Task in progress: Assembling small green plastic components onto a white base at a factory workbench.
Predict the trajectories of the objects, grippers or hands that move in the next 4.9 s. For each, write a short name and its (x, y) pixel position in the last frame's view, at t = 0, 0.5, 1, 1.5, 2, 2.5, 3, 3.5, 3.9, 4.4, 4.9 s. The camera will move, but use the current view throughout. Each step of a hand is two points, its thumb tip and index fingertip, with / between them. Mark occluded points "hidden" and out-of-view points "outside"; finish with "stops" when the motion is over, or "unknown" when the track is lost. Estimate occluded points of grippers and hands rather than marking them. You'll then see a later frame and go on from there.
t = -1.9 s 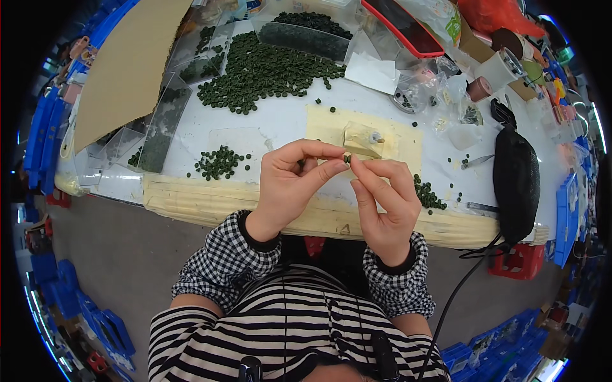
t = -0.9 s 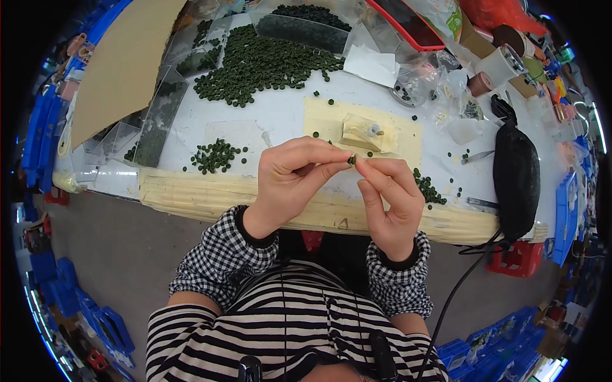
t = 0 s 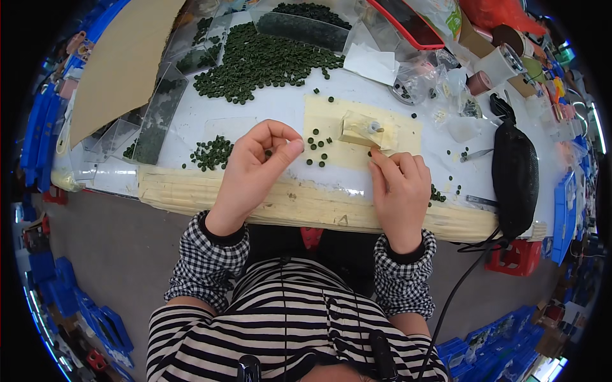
small green plastic button piece: hidden hidden hidden (338, 168) (349, 175) (347, 176) (352, 173) (347, 177) (348, 176) (349, 170) (354, 173)
small green plastic cap: (370, 154) (363, 162) (356, 173) (358, 174) (355, 175) (352, 177) (367, 175) (362, 179) hidden hidden hidden
left hand: (292, 147)/(295, 135) (265, 127)/(281, 119) (307, 151)/(328, 151) (326, 166)/(342, 158) (336, 174)/(346, 169) (339, 179)/(343, 168) (342, 178)/(348, 164) (338, 181)/(347, 169) (338, 179)/(345, 165) (339, 176)/(346, 163) (343, 182)/(350, 168)
right hand: (376, 167)/(379, 162) (370, 169)/(372, 165) (361, 179)/(366, 170) (361, 181)/(361, 168) (359, 182)/(358, 173) (354, 186)/(359, 178) (364, 189)/(365, 172) (360, 196)/(357, 179) (350, 202)/(351, 174) (360, 195)/(357, 169) (357, 197)/(361, 173)

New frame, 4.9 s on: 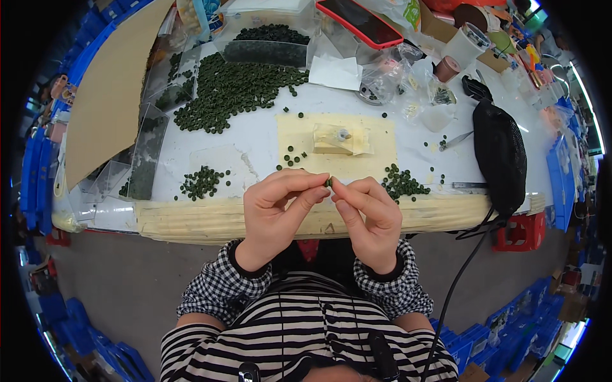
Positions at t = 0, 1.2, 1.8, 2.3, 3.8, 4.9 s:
small green plastic button piece: (328, 182) (330, 187) (329, 190) (320, 149) (322, 159) (318, 153)
left hand: (319, 193)/(323, 178) (321, 195)/(326, 183) (321, 196)/(326, 185) (310, 155)/(319, 145) (309, 159)/(322, 154) (310, 163)/(315, 148)
right hand: (336, 204)/(334, 181) (337, 208)/(335, 186) (336, 208)/(332, 190) (359, 148)/(363, 131) (366, 136)/(361, 133) (329, 178)/(324, 154)

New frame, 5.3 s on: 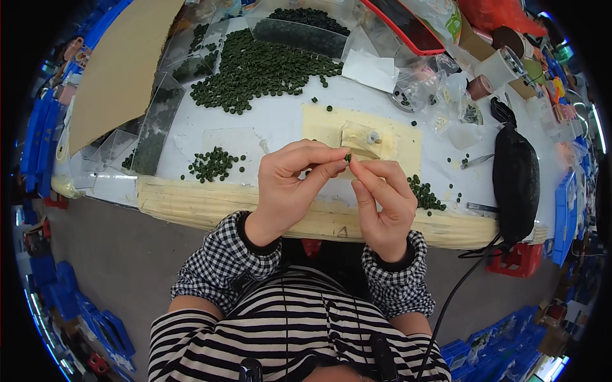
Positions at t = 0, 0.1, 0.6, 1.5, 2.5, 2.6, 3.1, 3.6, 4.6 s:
small green plastic button piece: (347, 158) (347, 154) (301, 150) stops
handful of green plastic pieces: hidden hidden hidden hidden hidden hidden (202, 132) (230, 142) (319, 178)
left hand: (338, 164)/(344, 152) (338, 162)/(344, 150) (291, 148)/(293, 137) (231, 160)/(235, 147) (218, 145)/(221, 137) (216, 145)/(219, 137) (190, 133)/(195, 122) (223, 123)/(235, 117) (347, 188)/(361, 184)
right hand: (353, 183)/(353, 159) (353, 179)/(353, 155) (380, 166)/(382, 150) (379, 158)/(377, 144) (368, 159)/(367, 147) (364, 160)/(363, 147) (356, 171)/(355, 156) (418, 178)/(420, 177) (369, 189)/(373, 178)

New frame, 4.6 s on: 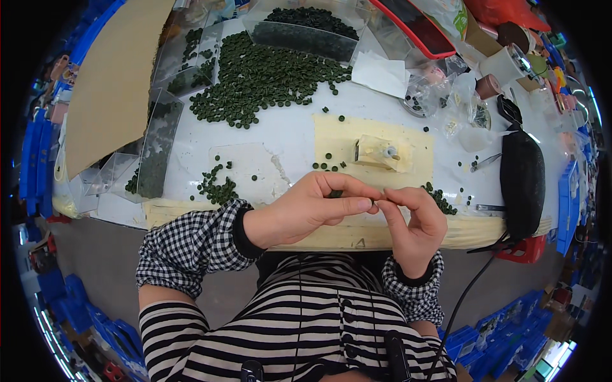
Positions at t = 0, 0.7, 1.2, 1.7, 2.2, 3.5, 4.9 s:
handful of green plastic pieces: (335, 194) (325, 184) (327, 185) hidden hidden hidden (314, 177)
small green plastic button piece: (371, 202) (364, 189) (365, 191) (365, 188) (362, 183) (365, 190) (359, 175)
left hand: (365, 204)/(377, 198) (354, 192)/(361, 185) (357, 189)/(362, 191) (352, 196)/(358, 182) (351, 190)/(354, 179) (353, 198)/(358, 186) (351, 178)/(358, 175)
right hand: (385, 203)/(389, 192) (371, 199)/(375, 190) (369, 197)/(376, 189) (369, 201)/(371, 187) (365, 202)/(370, 184) (369, 200)/(375, 188) (399, 187)/(405, 174)

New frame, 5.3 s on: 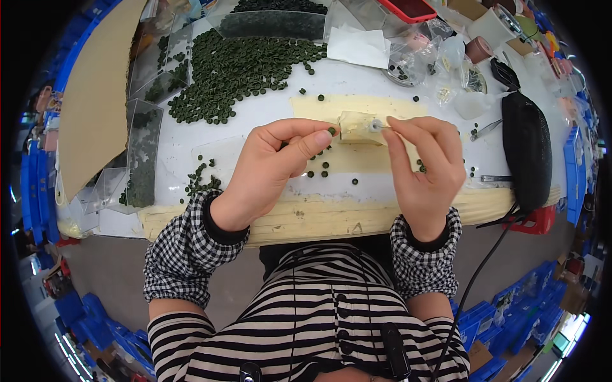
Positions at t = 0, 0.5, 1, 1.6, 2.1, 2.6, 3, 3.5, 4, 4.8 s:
thin wooden glue stick: (381, 125) (376, 151) (397, 138) (385, 119) stops
small green plastic button piece: (332, 131) (348, 157) (349, 157) (345, 148) (348, 158) (350, 163) (351, 162) (348, 159) stops
small green plastic cap: (355, 180) (355, 180) (355, 180) (357, 181) (362, 169) (357, 163) (356, 162) (351, 159) stops
left hand: (324, 137)/(334, 131) (340, 165)/(346, 155) (337, 166)/(343, 156) (332, 157)/(337, 149) (336, 167)/(342, 152) (337, 173)/(345, 155) (338, 174)/(343, 158) (335, 169)/(342, 152) stops
right hand: (398, 135)/(405, 123) (399, 142)/(393, 139) (410, 130)/(409, 131) (372, 184)/(375, 177) (366, 176)/(368, 168) (361, 171)/(362, 162) (359, 170)/(363, 162) (356, 180)/(357, 158) (355, 186)/(353, 160) (354, 185)/(352, 158)

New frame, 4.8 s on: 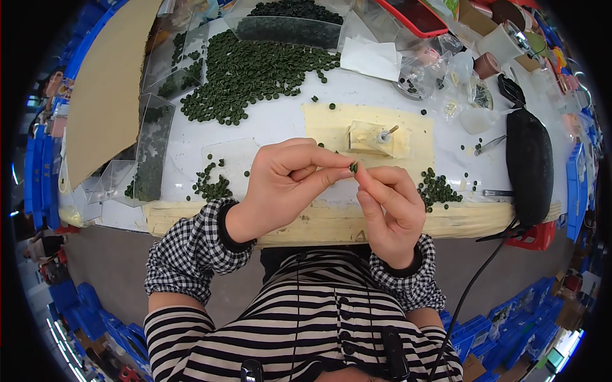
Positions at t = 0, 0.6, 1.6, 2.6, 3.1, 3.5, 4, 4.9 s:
small green plastic button piece: (353, 168) (354, 169) (354, 171) (354, 177) (356, 172) (342, 181) hidden hidden
small green plastic cap: (356, 168) (356, 169) (355, 171) (356, 177) (357, 172) (342, 181) hidden hidden
left hand: (338, 175)/(348, 160) (338, 176)/(348, 162) (340, 177)/(350, 163) (341, 182)/(353, 166) (342, 180)/(348, 169) (336, 180)/(342, 167) (330, 161)/(329, 154) (334, 154)/(359, 150)
right hand: (359, 193)/(358, 167) (357, 195)/(357, 170) (354, 198)/(354, 173) (357, 200)/(359, 176) (379, 187)/(382, 164) (389, 185)/(392, 166) (386, 190)/(388, 174) (388, 166)/(391, 154)

